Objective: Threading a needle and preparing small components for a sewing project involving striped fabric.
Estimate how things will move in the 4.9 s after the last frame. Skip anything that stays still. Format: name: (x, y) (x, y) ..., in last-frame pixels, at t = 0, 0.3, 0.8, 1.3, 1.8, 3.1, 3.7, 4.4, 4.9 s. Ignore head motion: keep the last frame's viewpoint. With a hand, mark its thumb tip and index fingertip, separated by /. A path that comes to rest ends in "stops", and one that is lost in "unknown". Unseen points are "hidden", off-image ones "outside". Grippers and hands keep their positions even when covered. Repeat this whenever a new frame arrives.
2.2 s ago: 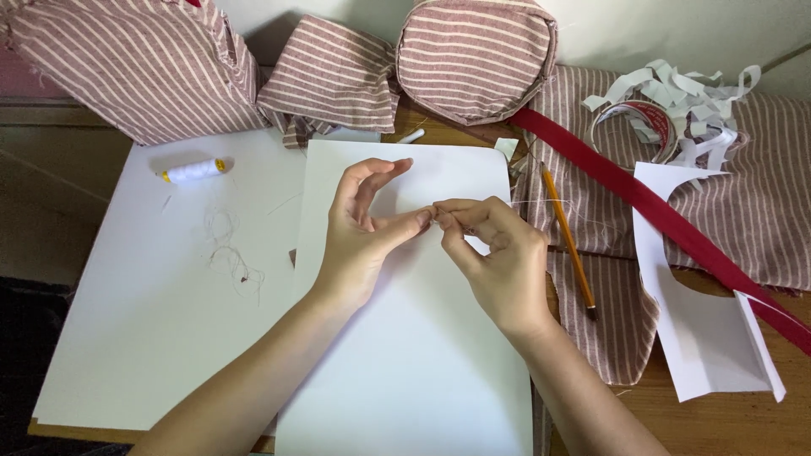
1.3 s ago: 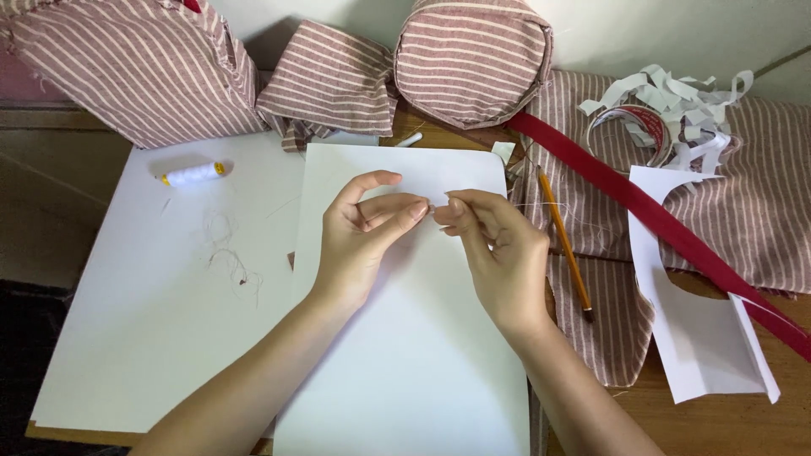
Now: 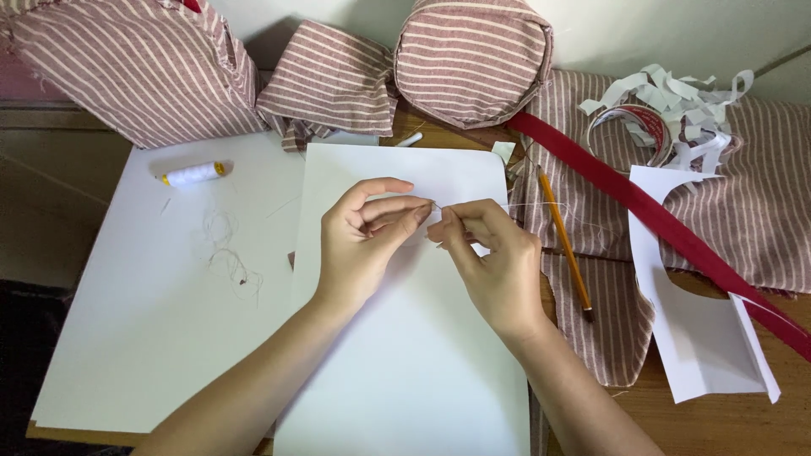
length of white thread: (438, 208) (438, 207) (438, 206) (437, 206) (436, 206) (481, 207) (481, 208) (494, 205) (487, 207)
left hand: (425, 213)/(413, 189) (424, 214)/(412, 189) (422, 213)/(410, 189) (425, 213)/(411, 190) (425, 212)/(409, 192) (414, 210)/(389, 185) (414, 214)/(396, 196) (419, 210)/(405, 178) (423, 209)/(408, 174)
right hand: (443, 214)/(440, 218) (446, 214)/(441, 217) (445, 214)/(440, 216) (446, 216)/(441, 218) (442, 215)/(439, 218) (439, 217)/(428, 199) (435, 222)/(422, 200) (454, 212)/(441, 191) (437, 219)/(425, 195)

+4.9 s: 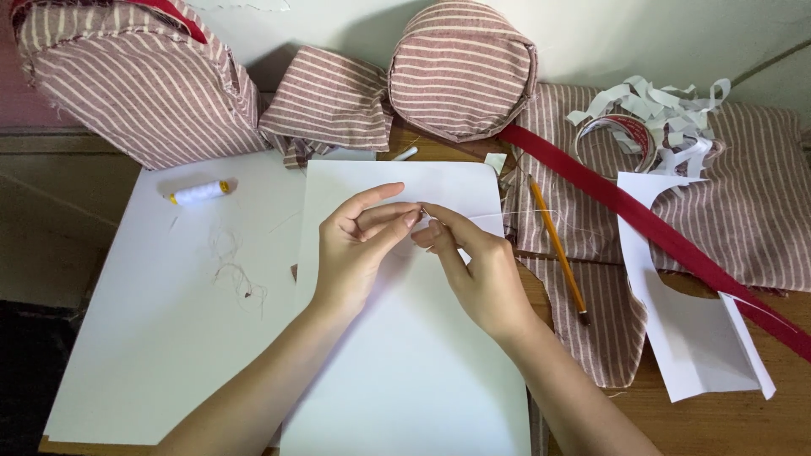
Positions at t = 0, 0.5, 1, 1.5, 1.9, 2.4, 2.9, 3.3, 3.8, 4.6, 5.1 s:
sewing needle: (427, 214) (430, 215) (432, 214) (444, 207) (430, 210) stops
left hand: (418, 219)/(404, 187) (419, 221)/(406, 191) (423, 224)/(410, 197) (418, 219)/(407, 193) (414, 217)/(402, 194) (417, 219)/(406, 197) (414, 217)/(402, 195) (419, 221)/(407, 198) (423, 224)/(414, 202) (410, 218)/(402, 196) (416, 221)/(408, 201)
right hand: (432, 228)/(419, 206) (434, 228)/(422, 209) (440, 228)/(428, 213) (451, 219)/(436, 202) (437, 221)/(423, 199) (433, 223)/(419, 205) (434, 221)/(418, 203) (437, 221)/(422, 206) (443, 227)/(429, 210) (442, 223)/(427, 206) (435, 222)/(420, 204)

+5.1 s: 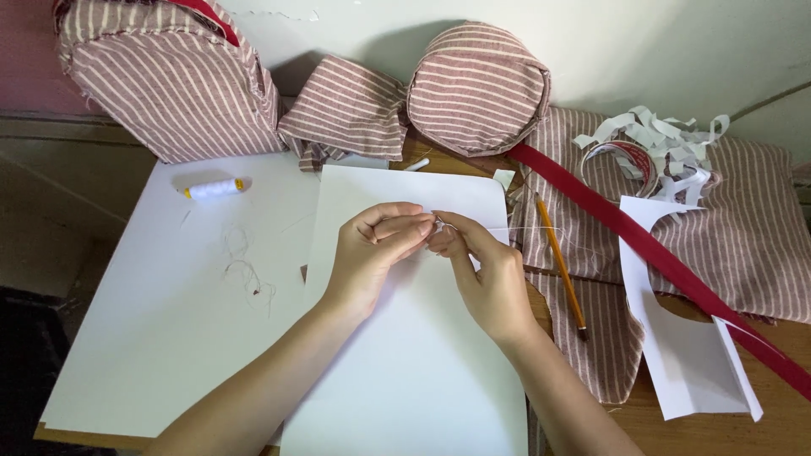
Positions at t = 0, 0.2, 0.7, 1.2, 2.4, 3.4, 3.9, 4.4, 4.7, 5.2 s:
left hand: (429, 230)/(421, 210) (433, 232)/(424, 212) (432, 225)/(427, 206) (418, 216)/(421, 207) (422, 221)/(413, 196) (425, 226)/(422, 210) (424, 223)/(417, 205) (425, 226)/(419, 208) (427, 227)/(420, 209) (416, 228)/(404, 199)
right hand: (449, 232)/(435, 214) (450, 233)/(437, 218) (457, 228)/(444, 223) (442, 235)/(434, 235) (438, 235)/(432, 213) (452, 228)/(441, 216) (444, 230)/(441, 221) (442, 233)/(436, 224) (442, 235)/(433, 223) (439, 237)/(430, 230)

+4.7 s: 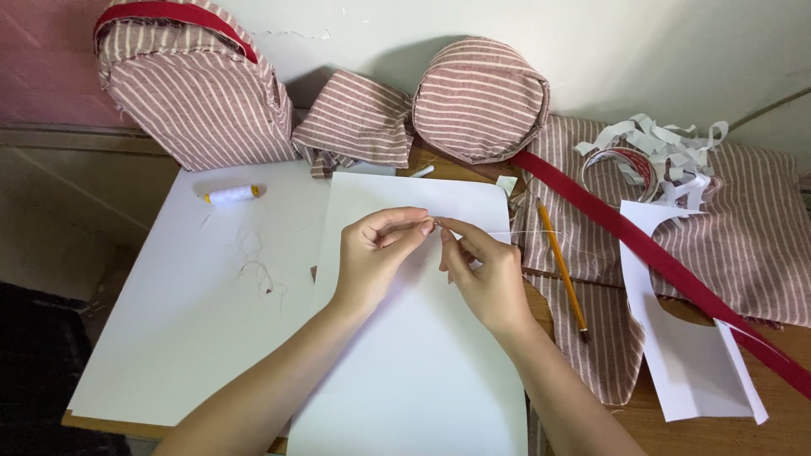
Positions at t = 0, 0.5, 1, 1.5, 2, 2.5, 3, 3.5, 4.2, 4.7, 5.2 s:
sewing needle: (437, 224) (435, 228) (431, 231) (476, 211) (492, 208) (501, 202) (524, 194) (562, 185) (579, 159) (458, 122) (333, 84)
length of white thread: (497, 232) (494, 232) (491, 232) (460, 239) (470, 255) (458, 261) (444, 237) (412, 205) (322, 232) (317, 199) (227, 234)
left hand: (431, 230)/(425, 212) (421, 231)/(410, 203) (420, 235)/(413, 211) (426, 230)/(421, 195) (452, 260)/(458, 258) (441, 243)/(449, 253) (388, 195)/(407, 203) (278, 144)/(292, 137) outside (56, 359)/(77, 340) (1, 432)/(21, 411)
right hand: (446, 238)/(437, 226) (443, 240)/(435, 233) (439, 245)/(430, 236) (484, 223)/(473, 212) (502, 217)/(491, 207) (508, 207)/(498, 200) (534, 201)/(524, 193) (575, 195)/(566, 189) (578, 166)/(573, 172) outside outside

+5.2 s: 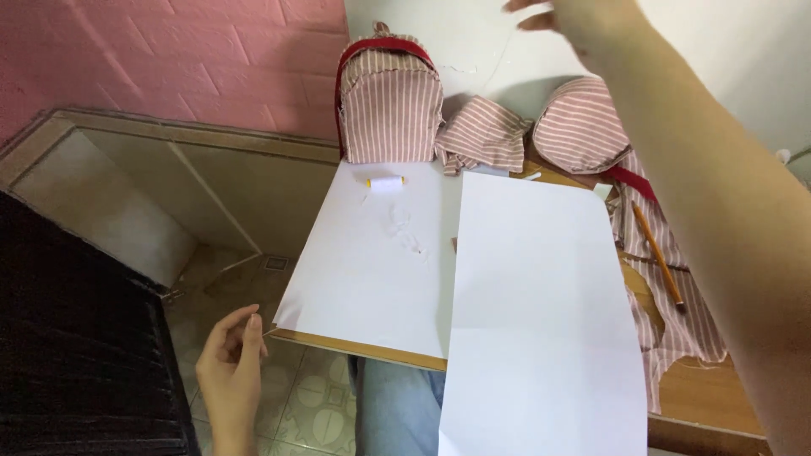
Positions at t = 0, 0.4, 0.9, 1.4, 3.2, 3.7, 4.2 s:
sewing needle: (492, 100) (417, 74) (380, 196) (375, 208) stops
length of white thread: (399, 203) (383, 263) (377, 272) (375, 264) stops
orange pencil: (656, 253) (656, 253) (656, 253) (656, 253) hidden (686, 302) (694, 297)
left hand: (255, 320)/(260, 310) (300, 297)/(302, 287) (323, 288)/(325, 281) (321, 283)/(315, 270) unknown
right hand: outside (415, 79)/(414, 77) (388, 195)/(384, 201) (519, 190)/(512, 164) (676, 270)/(655, 273) (675, 311)/(659, 315) (682, 320)/(683, 305)

